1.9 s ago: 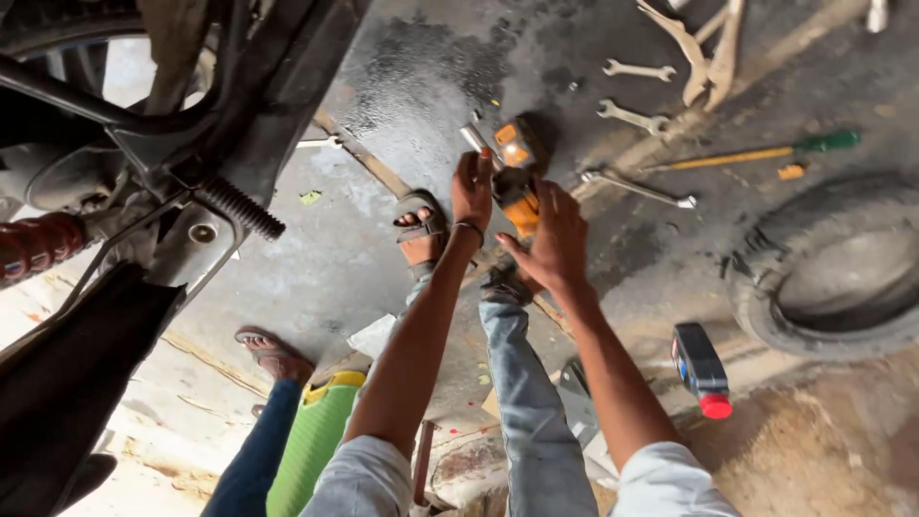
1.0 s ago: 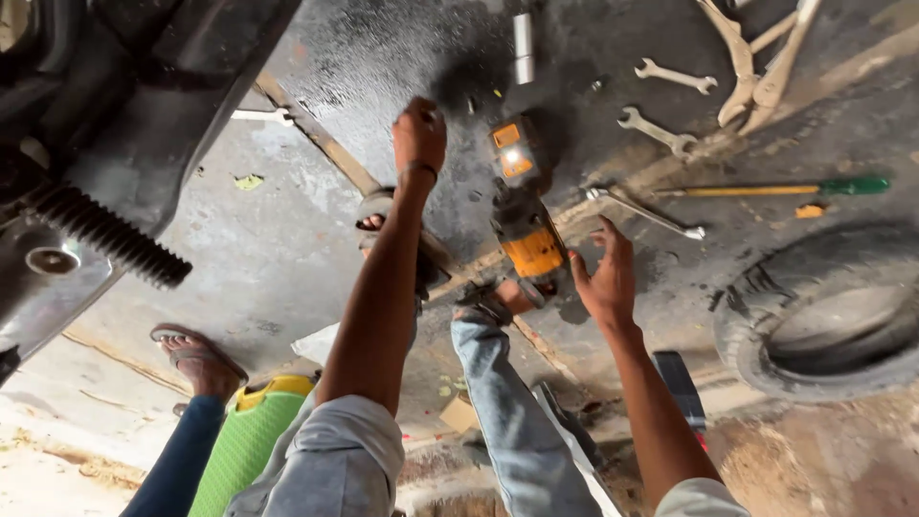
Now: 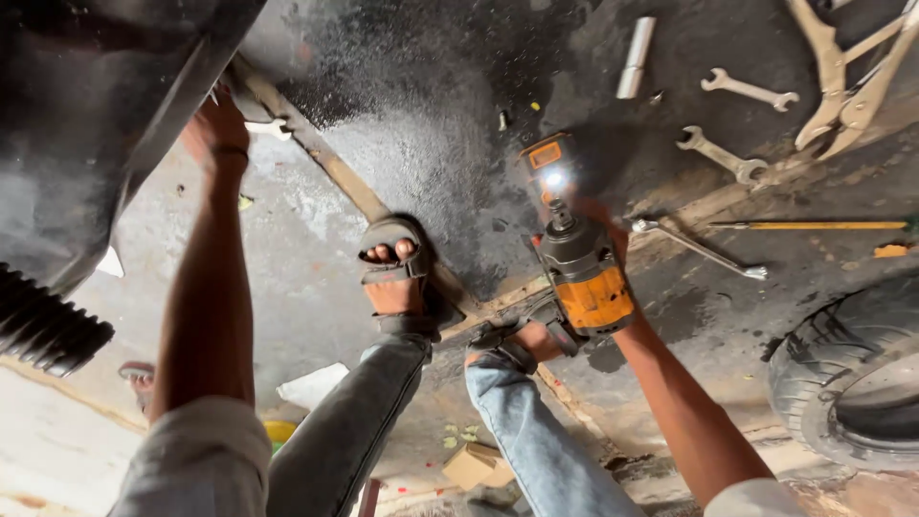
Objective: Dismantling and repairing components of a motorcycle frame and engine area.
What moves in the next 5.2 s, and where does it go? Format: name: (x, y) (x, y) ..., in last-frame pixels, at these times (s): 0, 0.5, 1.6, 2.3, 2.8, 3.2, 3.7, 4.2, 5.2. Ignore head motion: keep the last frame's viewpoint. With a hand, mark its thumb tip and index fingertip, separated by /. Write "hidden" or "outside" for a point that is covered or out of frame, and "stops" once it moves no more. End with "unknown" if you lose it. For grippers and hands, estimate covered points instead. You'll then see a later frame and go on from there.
orange and black cordless impact wrench: (577, 251) (646, 362) (668, 377) (666, 461) outside outside hidden hidden hidden
stepped chrome socket: hidden (545, 134) (629, 293) (633, 351) outside outside hidden hidden hidden
left hand: (218, 84)/(198, 75) (562, 147)/(559, 132) (629, 235)/(633, 229) (525, 228)/(517, 227) outside outside unknown
right hand: (586, 226)/(573, 206) (643, 362)/(643, 367) (657, 368)/(670, 364) (644, 460)/(662, 447) unknown

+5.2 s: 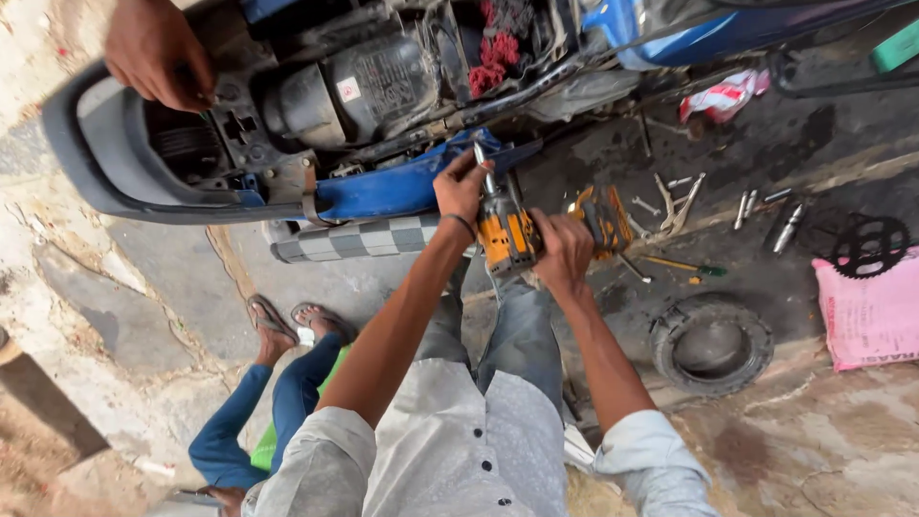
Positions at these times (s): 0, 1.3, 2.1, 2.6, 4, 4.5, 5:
orange and black cordless impact wrench: (538, 234) (532, 202) (515, 214) (533, 196) (550, 193) (552, 188) (548, 199)
stepped chrome socket: (484, 168) (480, 150) (482, 152) (481, 148) (477, 144) (475, 141) (481, 156)
left hand: (488, 163)/(479, 150) (480, 151)/(470, 140) (483, 148)/(473, 140) (480, 149)/(482, 159) (487, 141)/(494, 158) (480, 134)/(495, 154) (458, 137)/(445, 127)
right hand: (519, 233)/(535, 207) (514, 196)/(525, 179) (496, 211)/(507, 194) (514, 194)/(531, 177) (536, 191)/(535, 193) (539, 192)/(536, 188) (540, 216)/(530, 177)

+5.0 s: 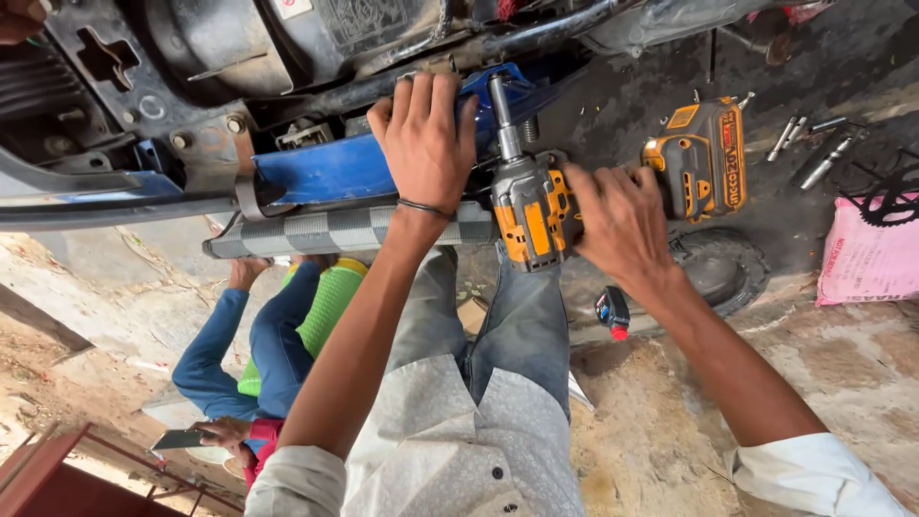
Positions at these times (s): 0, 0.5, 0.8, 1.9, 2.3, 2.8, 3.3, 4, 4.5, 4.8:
orange and black cordless impact wrench: (596, 194) (598, 198) (598, 201) (616, 188) (606, 194) (604, 194) (603, 195) (599, 194) (594, 199) (603, 195)
right hand: (580, 212)/(576, 162) (584, 245)/(562, 158) (581, 253)/(564, 190) (613, 193)/(605, 179) (604, 200)/(594, 189) (598, 203)/(584, 177) (596, 198)/(589, 184) (576, 190)/(580, 197) (575, 200)/(585, 180) (590, 188)/(586, 178)

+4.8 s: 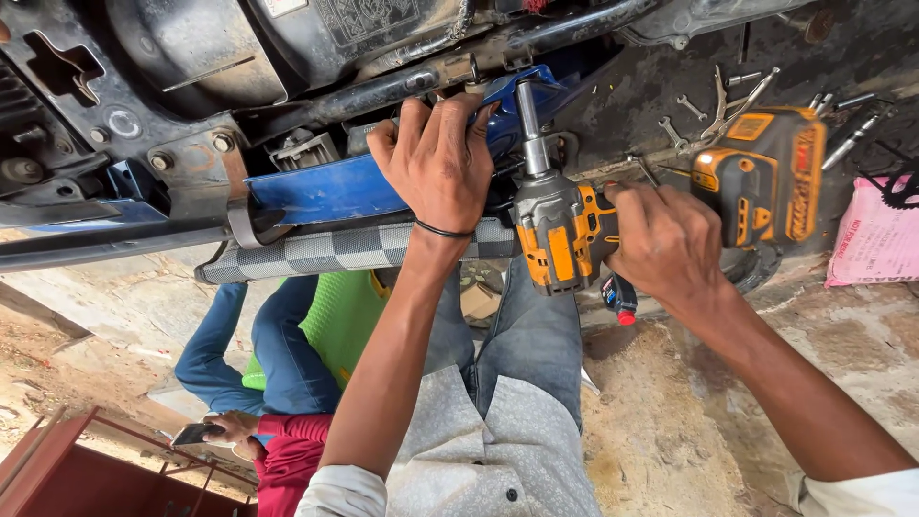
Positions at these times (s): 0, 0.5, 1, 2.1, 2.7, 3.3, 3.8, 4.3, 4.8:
orange and black cordless impact wrench: (639, 215) (679, 234) (650, 225) (658, 221) (652, 218) (664, 216) (671, 276) (641, 247) (625, 167)
stepped chrome socket: (531, 128) (531, 126) (531, 126) (533, 127) (532, 124) (540, 126) (579, 176) (618, 133) (633, 117)
blue motorcycle side panel: (368, 185) (366, 186) (367, 185) (369, 184) (371, 181) (394, 139) stops
left hand: (484, 107)/(475, 99) (487, 100)/(472, 99) (483, 104)/(476, 98) (481, 106)/(472, 99) (484, 101)/(472, 95) (514, 98)/(539, 93) (529, 94)/(530, 86) (651, 242)/(648, 237) (550, 231)/(550, 228)
right hand: (624, 206)/(621, 196) (640, 208)/(639, 221) (643, 222)/(631, 222) (613, 281)/(618, 194) (618, 264)/(616, 185) (634, 262)/(625, 187) (641, 301)/(647, 248) (633, 244)/(649, 235) (625, 172)/(635, 151)

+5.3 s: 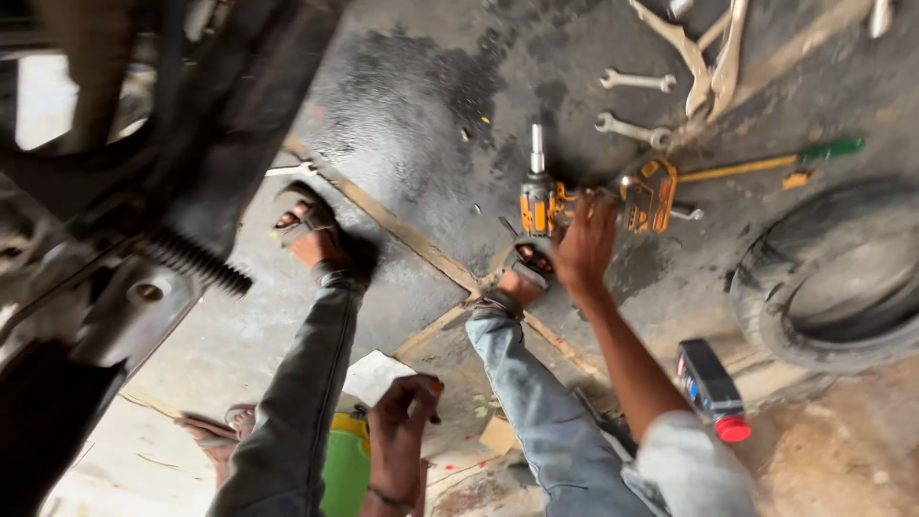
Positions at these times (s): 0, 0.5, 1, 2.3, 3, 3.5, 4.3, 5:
left hand: (431, 394)/(435, 390) (239, 474)/(247, 461) unknown
right hand: (558, 224)/(577, 190) (275, 476)/(259, 448) unknown

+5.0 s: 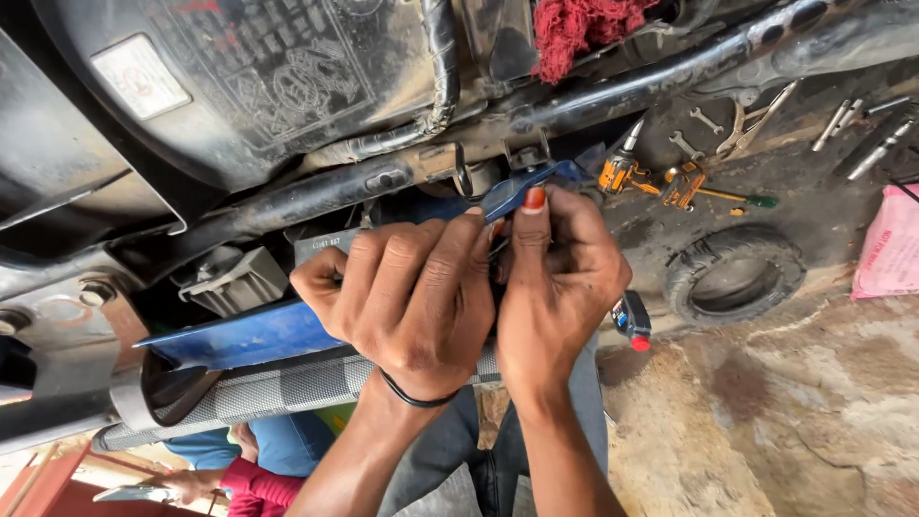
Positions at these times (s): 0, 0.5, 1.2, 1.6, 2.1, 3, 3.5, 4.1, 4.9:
blue motorcycle side panel: (302, 327) (319, 324) (454, 133) stops
left hand: (484, 214)/(469, 210) (535, 210)/(491, 160) (405, 287)/(401, 279) unknown
right hand: (532, 195)/(516, 202) (659, 242)/(649, 240) (629, 342)/(624, 345) (634, 350)/(631, 346) unknown

